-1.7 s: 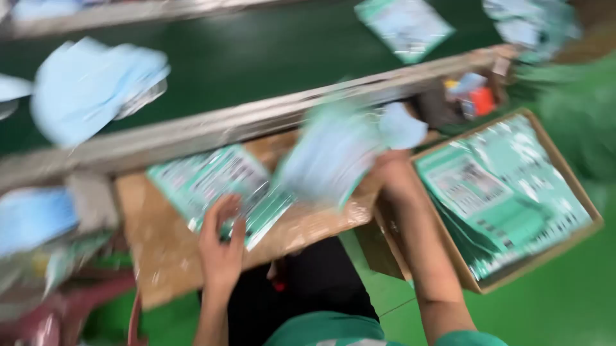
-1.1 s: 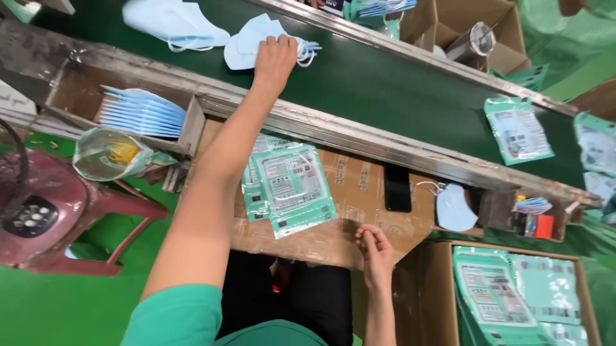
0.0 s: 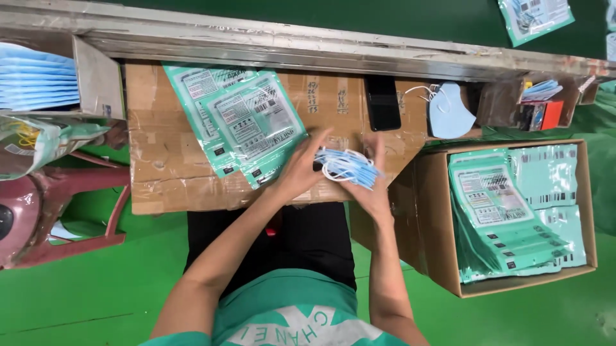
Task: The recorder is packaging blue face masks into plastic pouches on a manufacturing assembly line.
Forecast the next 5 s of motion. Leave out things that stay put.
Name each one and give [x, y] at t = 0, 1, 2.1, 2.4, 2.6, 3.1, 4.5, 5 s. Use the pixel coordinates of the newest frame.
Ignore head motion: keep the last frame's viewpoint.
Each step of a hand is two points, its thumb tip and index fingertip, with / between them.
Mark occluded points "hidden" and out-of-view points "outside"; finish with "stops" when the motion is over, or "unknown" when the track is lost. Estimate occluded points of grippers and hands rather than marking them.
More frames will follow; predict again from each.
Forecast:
stack of blue face masks: [348, 166] [353, 158] [366, 142] [306, 152] [308, 155] [322, 156] [322, 170] [318, 188]
green printed plastic pouch: [256, 126] [256, 126] [265, 116] [262, 109] [269, 108] [315, 104] [328, 160] [322, 181]
left hand: [333, 174]/[329, 127] [346, 180]/[335, 121] [275, 163]/[284, 145] [290, 146]/[289, 129] [288, 148]/[290, 137] [290, 151]/[269, 131] [307, 147]/[305, 140] [307, 159]/[303, 155]
right hand: [332, 179]/[376, 133] [340, 173]/[387, 132] [376, 152]/[382, 138] [320, 146]/[323, 134] [317, 146]/[314, 139] [339, 143]/[343, 133] [370, 152]/[377, 141] [357, 155]/[360, 159]

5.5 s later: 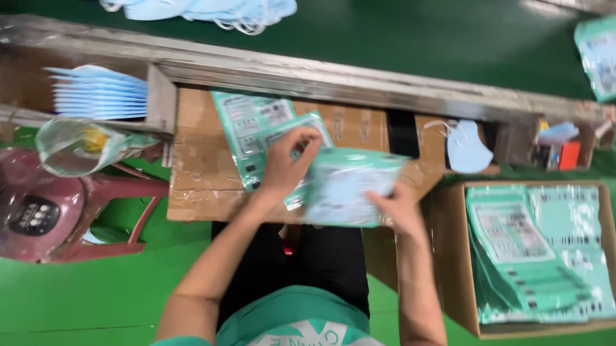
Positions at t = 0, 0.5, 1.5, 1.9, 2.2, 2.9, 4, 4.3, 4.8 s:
stack of blue face masks: [348, 190] outside hidden hidden hidden hidden hidden hidden hidden
green printed plastic pouch: [351, 187] outside hidden hidden hidden hidden hidden hidden hidden
stack of blue face masks: [231, 12] outside [372, 187] [380, 179] [375, 183] [391, 174] [347, 189] [352, 178] [345, 153]
green printed plastic pouch: [294, 149] [294, 149] [294, 149] [294, 149] [294, 149] [312, 146] [339, 136] [339, 154] [343, 141]
left hand: [315, 142]/[313, 135] outside [359, 212]/[352, 159] [355, 196]/[355, 163] [363, 209]/[353, 152] [319, 192]/[323, 181] [317, 173]/[303, 156] [337, 187]/[331, 177] [354, 218]/[357, 212]
right hand: [370, 194]/[374, 188] [393, 169]/[387, 165] [352, 202]/[388, 162] [366, 197]/[429, 164] [356, 199]/[405, 163] [401, 183]/[409, 173] [356, 179]/[358, 176] [367, 172]/[389, 164] [359, 176]/[356, 178]

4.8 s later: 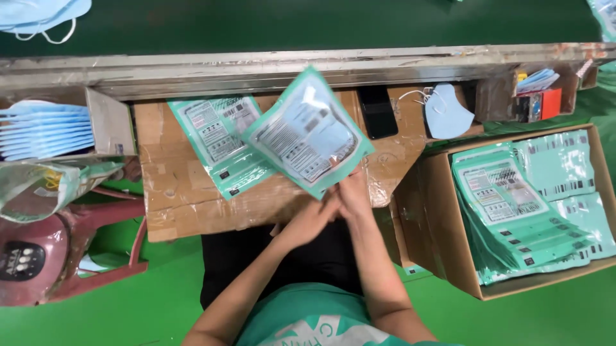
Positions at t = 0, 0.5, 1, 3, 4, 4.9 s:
stack of blue face masks: [316, 142] [319, 172] [319, 208] outside stops
green printed plastic pouch: [308, 133] [324, 170] [327, 200] [477, 3] stops
stack of blue face masks: hidden hidden hidden hidden [174, 5] [275, 60]
left hand: [337, 207]/[339, 199] [297, 176]/[295, 167] [292, 187]/[289, 181] [452, 323]/[465, 324] [330, 200]/[334, 188] [280, 77]/[290, 58]
right hand: [336, 163]/[333, 165] [351, 172]/[365, 152] [351, 168]/[352, 168] [614, 125]/outside [597, 88]/[597, 78] [340, 125]/[341, 82]

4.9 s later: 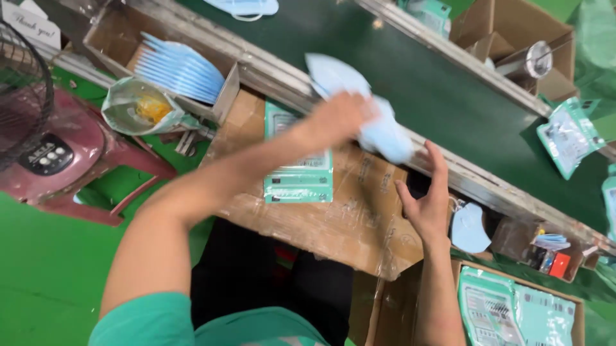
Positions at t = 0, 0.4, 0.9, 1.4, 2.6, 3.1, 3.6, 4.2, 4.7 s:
stack of blue face masks: [359, 108] [388, 226] [362, 225] [359, 212] [330, 211] [329, 197] [336, 204] [333, 223] [329, 254]
green printed plastic pouch: [298, 159] [298, 159] [298, 159] [298, 159] [342, 159] [308, 152] [338, 196] [347, 217] [341, 248]
left hand: [358, 122]/[375, 112] [352, 239]/[366, 176] [353, 242]/[357, 186] [345, 216]/[346, 181] [322, 206]/[320, 195] [320, 199]/[314, 189] [341, 252]/[346, 243] [316, 208]/[320, 200] [325, 221]/[326, 217]
right hand: [394, 182]/[415, 148] [364, 224]/[381, 199] [349, 229]/[392, 200] [366, 222]/[372, 208] [344, 203]/[350, 196] [342, 216]/[342, 206] [353, 219]/[360, 213] [377, 231]/[394, 221] [368, 232]/[369, 235]

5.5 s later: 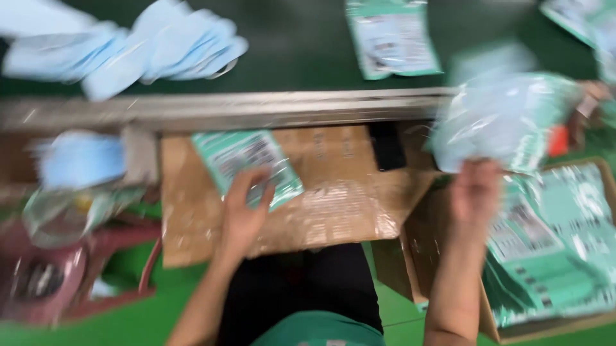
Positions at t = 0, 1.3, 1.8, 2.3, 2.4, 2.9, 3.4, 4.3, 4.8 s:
stack of blue face masks: hidden [104, 34] [104, 34] [104, 34] [104, 34] [104, 34] [154, 34] [200, 34] [352, 223]
left hand: [271, 187]/[266, 170] [360, 281]/[373, 253] [347, 294]/[358, 274] [324, 294]/[337, 282] [322, 293]/[335, 281] outside outside/[478, 285] [224, 46]/[216, 24] [344, 216]/[352, 192]

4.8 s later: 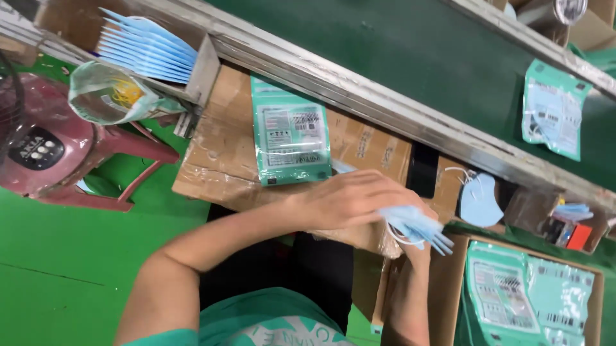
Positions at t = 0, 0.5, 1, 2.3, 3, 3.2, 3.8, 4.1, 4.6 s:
stack of blue face masks: [409, 223] [384, 201] [385, 208] [335, 202] [355, 201] [353, 176] [364, 202] [372, 221] [375, 224]
green printed plastic pouch: [292, 133] [292, 133] [292, 133] [311, 147] [356, 154] [351, 156] [369, 213] [367, 213] [363, 217]
left hand: [381, 218]/[402, 198] [366, 221]/[365, 165] [365, 225]/[365, 167] [320, 181]/[322, 174] [338, 193]/[336, 179] [337, 195]/[333, 189] [364, 205]/[368, 190] [344, 193]/[344, 187] [348, 204]/[347, 199]
right hand: [386, 211]/[395, 193] [368, 212]/[423, 184] [363, 219]/[409, 190] [342, 197]/[345, 193] [363, 194]/[374, 186] [353, 207]/[351, 198] [374, 215]/[384, 204] [407, 211]/[409, 206] [387, 211]/[387, 209]

